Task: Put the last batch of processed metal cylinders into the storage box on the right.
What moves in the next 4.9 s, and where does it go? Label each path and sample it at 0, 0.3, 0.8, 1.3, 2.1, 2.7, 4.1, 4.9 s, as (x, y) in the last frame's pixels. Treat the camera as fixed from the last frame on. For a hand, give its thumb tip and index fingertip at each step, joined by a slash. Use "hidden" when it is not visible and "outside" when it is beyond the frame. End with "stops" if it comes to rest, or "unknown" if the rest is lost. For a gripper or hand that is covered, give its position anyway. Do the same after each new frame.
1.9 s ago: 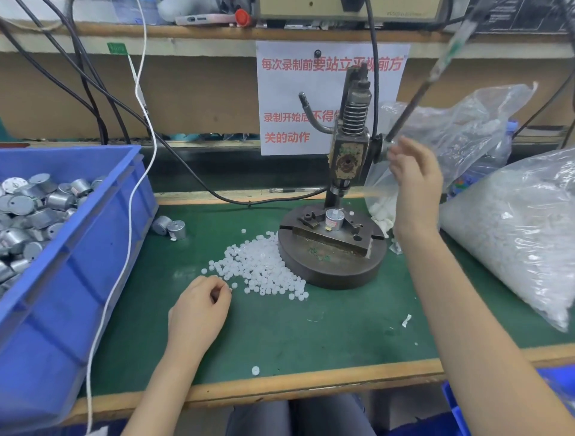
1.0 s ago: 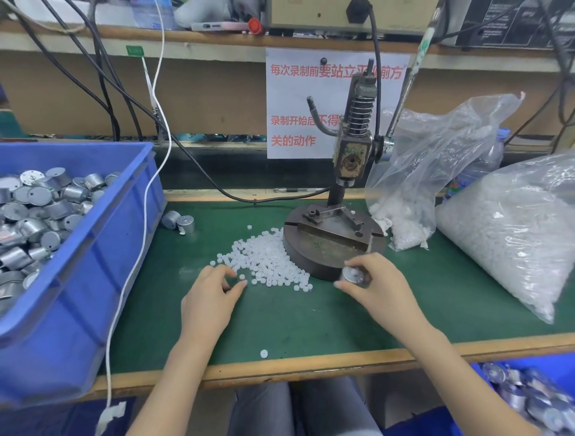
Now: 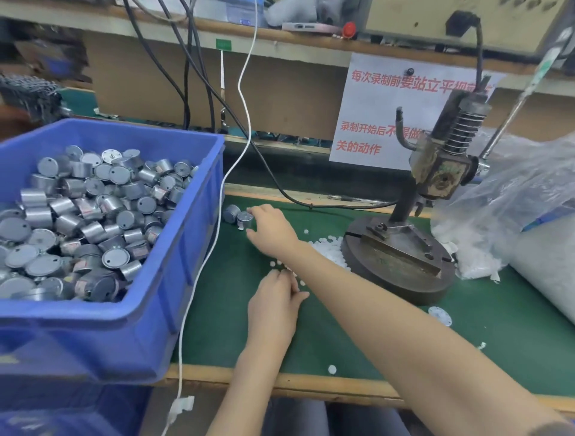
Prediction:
small metal cylinder: (244, 219) (244, 219) (285, 228) (326, 268) (333, 279) (327, 283) (313, 297) (304, 300)
left hand: (302, 286)/(293, 287) (292, 281)/(293, 281) (314, 291)/(305, 295) (298, 280)/(306, 288) (307, 302)/(304, 302) (309, 302)/(313, 294) (286, 275)/(293, 288) (291, 281)/(293, 297)
right hand: (249, 226)/(251, 212) (238, 222)/(252, 215) (275, 234)/(284, 222) (314, 274)/(320, 244) (321, 276)/(321, 253) (315, 277)/(317, 250) (297, 297)/(296, 262) (291, 312)/(297, 273)

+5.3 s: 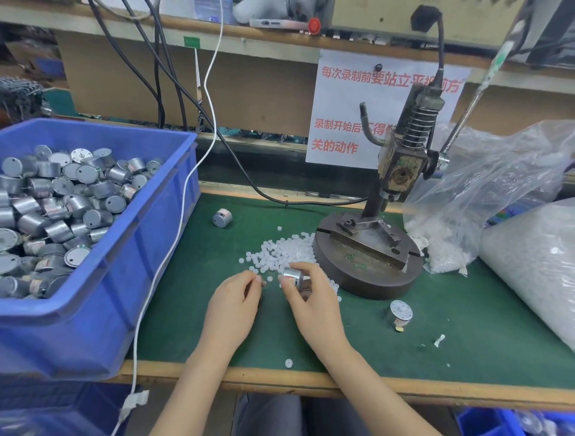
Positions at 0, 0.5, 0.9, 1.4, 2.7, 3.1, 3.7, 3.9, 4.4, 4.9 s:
small metal cylinder: (296, 279) (317, 269) (351, 245) (378, 231) (376, 229) (376, 229) (374, 234) (376, 244) (393, 306) (392, 305)
metal press lever: (482, 87) (482, 87) (482, 87) (482, 87) (519, 92) (520, 115) (479, 92) stops
left hand: (255, 276)/(261, 287) (255, 276)/(261, 287) (256, 275)/(262, 286) (254, 276)/(260, 287) (253, 276)/(262, 288) (254, 277)/(263, 288) (265, 286)/(257, 276) (266, 285)/(259, 277) (258, 280)/(255, 281) (260, 285)/(263, 280)
right hand: (278, 278)/(284, 267) (326, 253)/(309, 262) (341, 235)/(341, 234) (364, 233)/(375, 221) (483, 89)/(493, 96) (476, 134)/(480, 122) (367, 231)/(375, 226) (366, 240)/(377, 231) (383, 316)/(396, 286) (235, 228)/(220, 199)

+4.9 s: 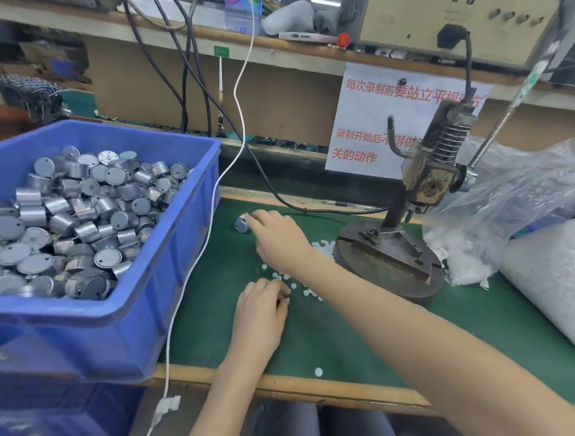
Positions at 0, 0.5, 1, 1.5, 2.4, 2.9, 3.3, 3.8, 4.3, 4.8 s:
small metal cylinder: (243, 224) (278, 241) (320, 262) (338, 288) (322, 297) (309, 306) (300, 308) (299, 309) (312, 298) (317, 295)
tiny white plastic gear: hidden hidden hidden hidden (305, 315) (304, 316) (304, 312) (304, 308) (304, 302) (312, 287)
left hand: (285, 292)/(286, 287) (287, 292)/(286, 297) (301, 297)/(304, 296) (331, 322)/(325, 317) (321, 312)/(310, 303) (319, 316)/(308, 298) (307, 310)/(302, 298) (307, 311)/(303, 296) (312, 310)/(314, 282) (317, 302)/(322, 276)
right hand: (259, 234)/(245, 205) (253, 225)/(242, 213) (313, 261)/(320, 234) (334, 282)/(333, 274) (320, 291)/(318, 265) (305, 300)/(301, 270) (296, 308)/(290, 274) (295, 304)/(289, 273) (313, 291)/(306, 265) (309, 308)/(308, 281)

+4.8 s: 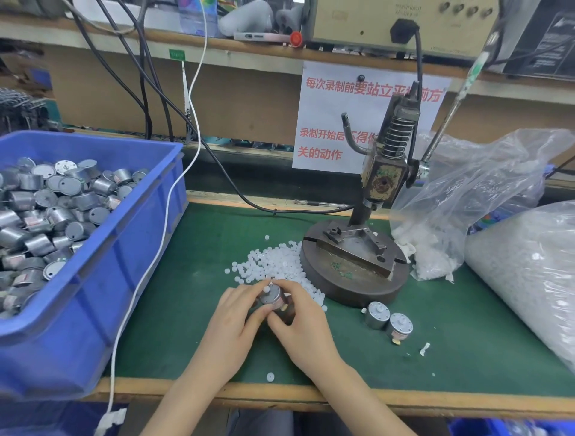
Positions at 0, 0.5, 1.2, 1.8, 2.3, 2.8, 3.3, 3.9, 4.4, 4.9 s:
small metal cylinder: (273, 298) (358, 234) (360, 237) (360, 237) (360, 237) (353, 246) (326, 313) (332, 313) stops
metal press lever: (460, 97) (460, 97) (460, 97) (488, 145) (458, 99) stops
tiny white plastic gear: (267, 289) (357, 226) (361, 228) hidden hidden hidden hidden hidden hidden hidden
left hand: (273, 304)/(278, 278) (271, 304)/(273, 299) (274, 306)/(276, 311) (270, 305)/(271, 315) (269, 307)/(270, 319) (206, 262)/(223, 276) (95, 210)/(94, 223) (50, 294)/(62, 290) (62, 229)/(79, 226) (278, 261)/(282, 228)
right hand: (267, 311)/(264, 284) (348, 237)/(361, 226) (403, 218)/(407, 190) (436, 155)/(441, 160) (389, 224)/(398, 209) (346, 244)/(356, 234) (315, 328)/(318, 294) (265, 305)/(256, 290) (269, 303)/(256, 290) (266, 300)/(275, 260)

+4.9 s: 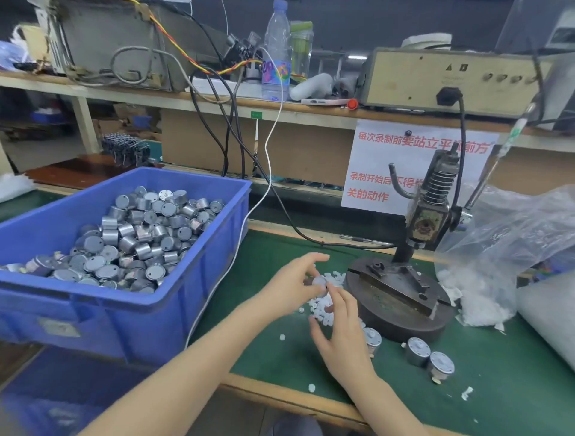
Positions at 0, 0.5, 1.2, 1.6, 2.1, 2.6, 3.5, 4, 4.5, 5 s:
small metal cylinder: (319, 285) (328, 304) (325, 317) (316, 320) (312, 318) (303, 316) (317, 322) (396, 277) (402, 273) (402, 273)
left hand: (325, 285)/(331, 256) (306, 307)/(310, 307) (313, 324)/(312, 321) (320, 334)/(312, 320) (319, 333)/(319, 310) (298, 321)/(308, 321) (292, 305)/(304, 308) (295, 299)/(302, 316) (297, 302)/(302, 317) (302, 306)/(301, 320)
right hand: (311, 320)/(322, 285) (321, 307)/(325, 283) (318, 312)/(316, 304) (315, 311)/(312, 293) (313, 313)/(311, 290) (302, 321)/(303, 290) (311, 321)/(313, 305) (387, 279)/(401, 269) (396, 275)/(414, 266) (453, 212)/(455, 200)

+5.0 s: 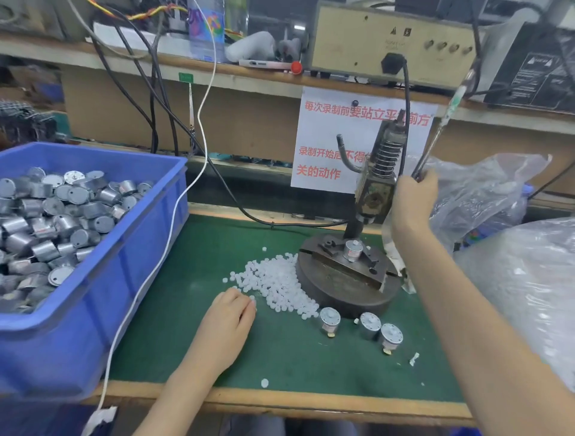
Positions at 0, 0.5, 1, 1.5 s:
small metal cylinder: (353, 250) (353, 250) (357, 250) (355, 285)
metal press lever: (443, 126) (474, 162) (443, 126) (443, 126)
right hand: (400, 184)/(402, 172) (452, 156)/(454, 161) (352, 245)/(357, 237) (346, 278)/(346, 268)

